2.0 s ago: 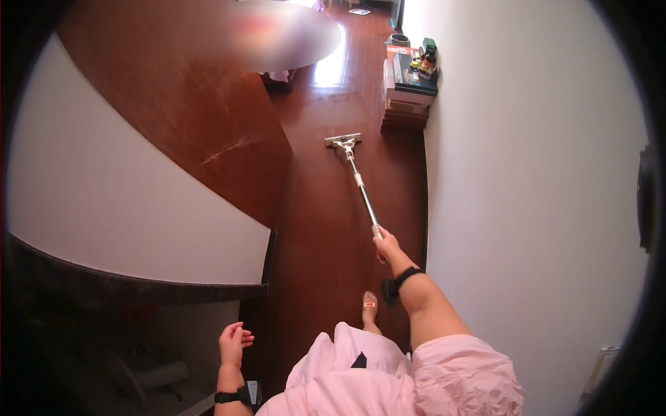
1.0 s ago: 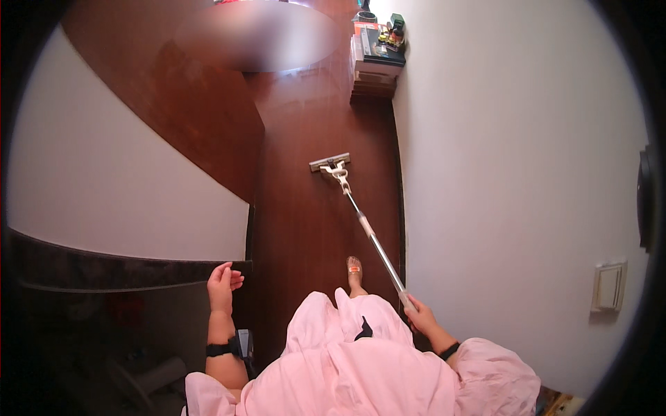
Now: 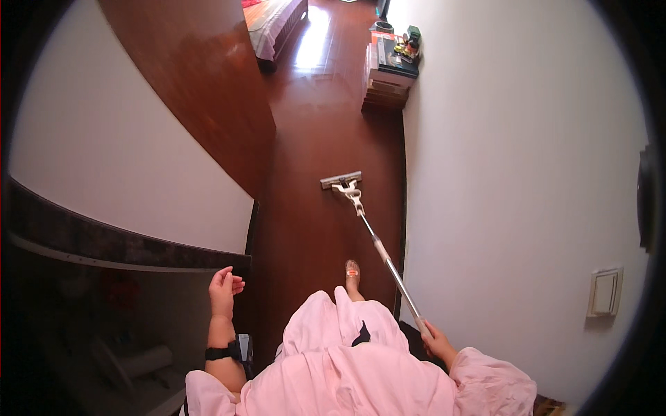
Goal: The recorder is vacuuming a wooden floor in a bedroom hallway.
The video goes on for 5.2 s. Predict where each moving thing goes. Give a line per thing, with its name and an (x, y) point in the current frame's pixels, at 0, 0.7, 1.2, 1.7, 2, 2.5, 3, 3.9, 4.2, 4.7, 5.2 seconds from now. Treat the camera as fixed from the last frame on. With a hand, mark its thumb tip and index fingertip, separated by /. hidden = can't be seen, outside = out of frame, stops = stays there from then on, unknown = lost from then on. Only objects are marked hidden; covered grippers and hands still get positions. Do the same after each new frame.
sponge mop with silver and cream handle: (380, 248) (359, 156) (368, 198) (374, 242) (351, 169) (350, 168) (376, 261) (373, 188) (389, 269) (391, 235) (384, 166)
left hand: (229, 273)/(233, 268) (227, 275)/(230, 270) (228, 272)/(231, 267) (231, 272)/(234, 266) (226, 273)/(229, 268) (227, 286)/(229, 281) (239, 271)/(243, 267) (230, 275)/(236, 272) (235, 267)/(242, 266) (238, 257)/(244, 257) (234, 267)/(239, 266)
right hand: (421, 335)/(423, 322) (382, 210)/(381, 202) (400, 273)/(399, 260) (410, 330)/(414, 317) (378, 236)/(377, 223) (381, 228)/(379, 217) (404, 356)/(409, 345) (401, 258)/(402, 247) (412, 361)/(416, 349) (409, 329)/(412, 319) (391, 227)/(394, 217)

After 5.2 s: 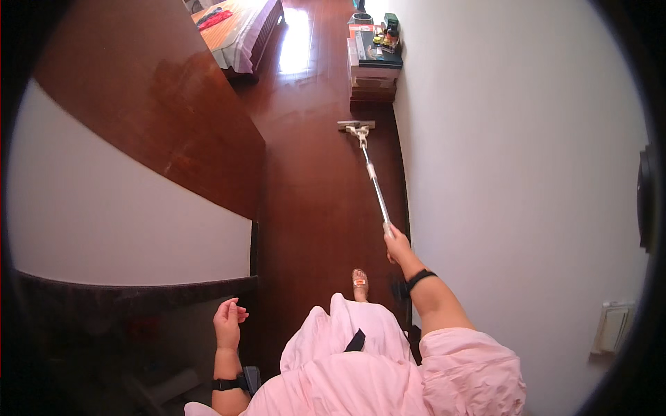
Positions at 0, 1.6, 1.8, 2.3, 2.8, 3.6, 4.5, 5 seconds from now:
sponge mop with silver and cream handle: (371, 172) (343, 213) (353, 248) (290, 165) (367, 227) (337, 200) (372, 266) (338, 160)
left hand: (233, 303)/(238, 300) (231, 306)/(236, 302) (231, 300)/(236, 298) (225, 328)/(230, 324) (226, 323)/(233, 319) (250, 335)/(253, 331) (247, 317)/(252, 313) (241, 324)/(245, 320)
right hand: (387, 235)/(390, 223) (418, 281)/(414, 267) (439, 322)/(436, 308) (322, 224)/(324, 213) (443, 295)/(440, 282) (369, 254)/(370, 242) (414, 348)/(419, 332) (356, 220)/(356, 205)

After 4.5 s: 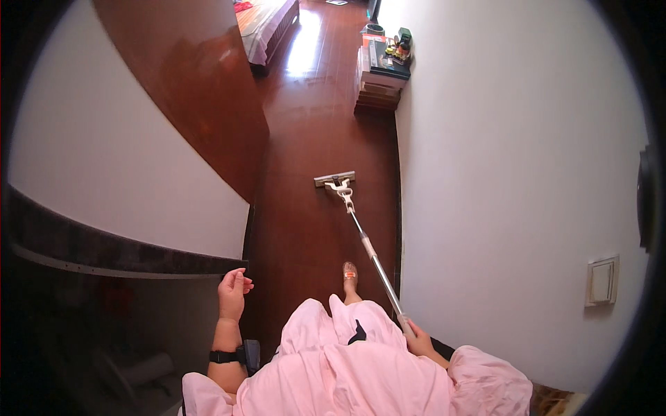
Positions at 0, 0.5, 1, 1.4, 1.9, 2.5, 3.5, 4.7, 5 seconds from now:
sponge mop with silver and cream handle: (367, 245) (345, 144) (372, 213) (373, 231) (352, 160) (341, 159) (321, 79) (329, 103) (328, 126)
left hand: (238, 272)/(244, 270) (231, 278)/(235, 276) (234, 277)/(240, 275) (237, 266)/(243, 266) (232, 257)/(238, 259) (212, 127)/(220, 132) (338, 89)/(341, 106) (261, 153)/(263, 157) (247, 131)/(252, 133)
right hand: (406, 335)/(411, 318) (356, 200)/(358, 187) (396, 296)/(399, 280) (404, 327)/(410, 311) (368, 213)/(369, 202) (391, 233)/(392, 222) (323, 119)/(331, 114) (335, 137)/(336, 134) (348, 175)/(349, 167)

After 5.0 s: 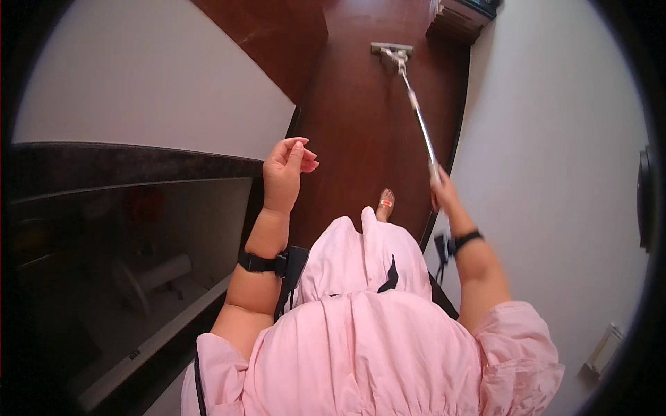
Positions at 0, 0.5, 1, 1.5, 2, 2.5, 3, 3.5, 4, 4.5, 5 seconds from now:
sponge mop with silver and cream handle: (413, 100) (413, 172) (408, 94) (423, 95) (439, 150) (447, 187) (412, 387) (378, 415) (372, 409) outside (372, 401)
left hand: (293, 149)/(301, 149) (287, 176)/(294, 175) (287, 170)/(294, 172) (273, 171)/(281, 172) (279, 179)/(288, 179) (290, 341)/(298, 336) outside outside outside outside outside
right hand: (427, 184)/(431, 167) (419, 288)/(429, 269) (414, 194)/(421, 174) (440, 188)/(445, 169) (463, 273)/(470, 254) (446, 254)/(453, 232) outside outside outside/(382, 410) outside outside/(380, 411)

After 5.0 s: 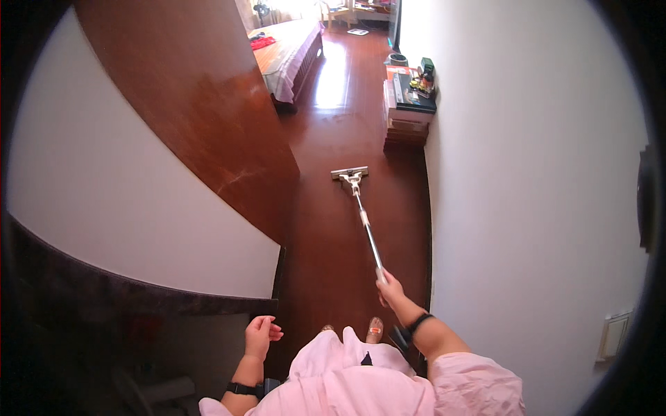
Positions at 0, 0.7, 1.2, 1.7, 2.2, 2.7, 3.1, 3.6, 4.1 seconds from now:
sponge mop with silver and cream handle: (364, 217) (389, 279) (367, 232) (362, 219) (388, 306) (367, 206) (382, 237) (397, 302) (376, 196)
left hand: (271, 316)/(277, 318) (277, 287)/(284, 290) (271, 302)/(277, 304) (253, 315)/(260, 316) (292, 291)/(298, 294) (243, 326)/(249, 327) (254, 319)/(261, 319) (285, 299)/(291, 302) (250, 324)/(257, 326)
right hand: (383, 283)/(386, 267) (423, 349)/(423, 339) (387, 291)/(386, 287) (384, 283)/(384, 272) (413, 400)/(419, 387) (378, 261)/(377, 255) (407, 307)/(406, 294) (419, 393)/(424, 381) (385, 251)/(387, 243)

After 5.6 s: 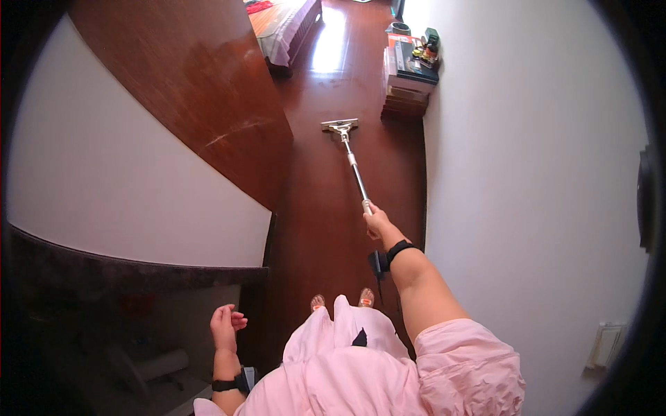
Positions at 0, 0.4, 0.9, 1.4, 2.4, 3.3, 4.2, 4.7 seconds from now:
sponge mop with silver and cream handle: (352, 159) (392, 269) (383, 233) (367, 169) (384, 200) (373, 253) (386, 237) (381, 241)
left hand: (227, 305)/(236, 305) (256, 268)/(264, 271) (250, 273)/(257, 275) (225, 291)/(233, 292) (234, 280)/(243, 281) (335, 266)/(339, 270) (240, 252)/(246, 254) (267, 255)/(272, 257)
right hand: (368, 215)/(371, 202) (425, 362)/(429, 347) (406, 321)/(410, 308) (374, 216)/(370, 217) (400, 280)/(404, 259) (392, 346)/(401, 328) (421, 322)/(425, 304) (406, 325)/(410, 308)

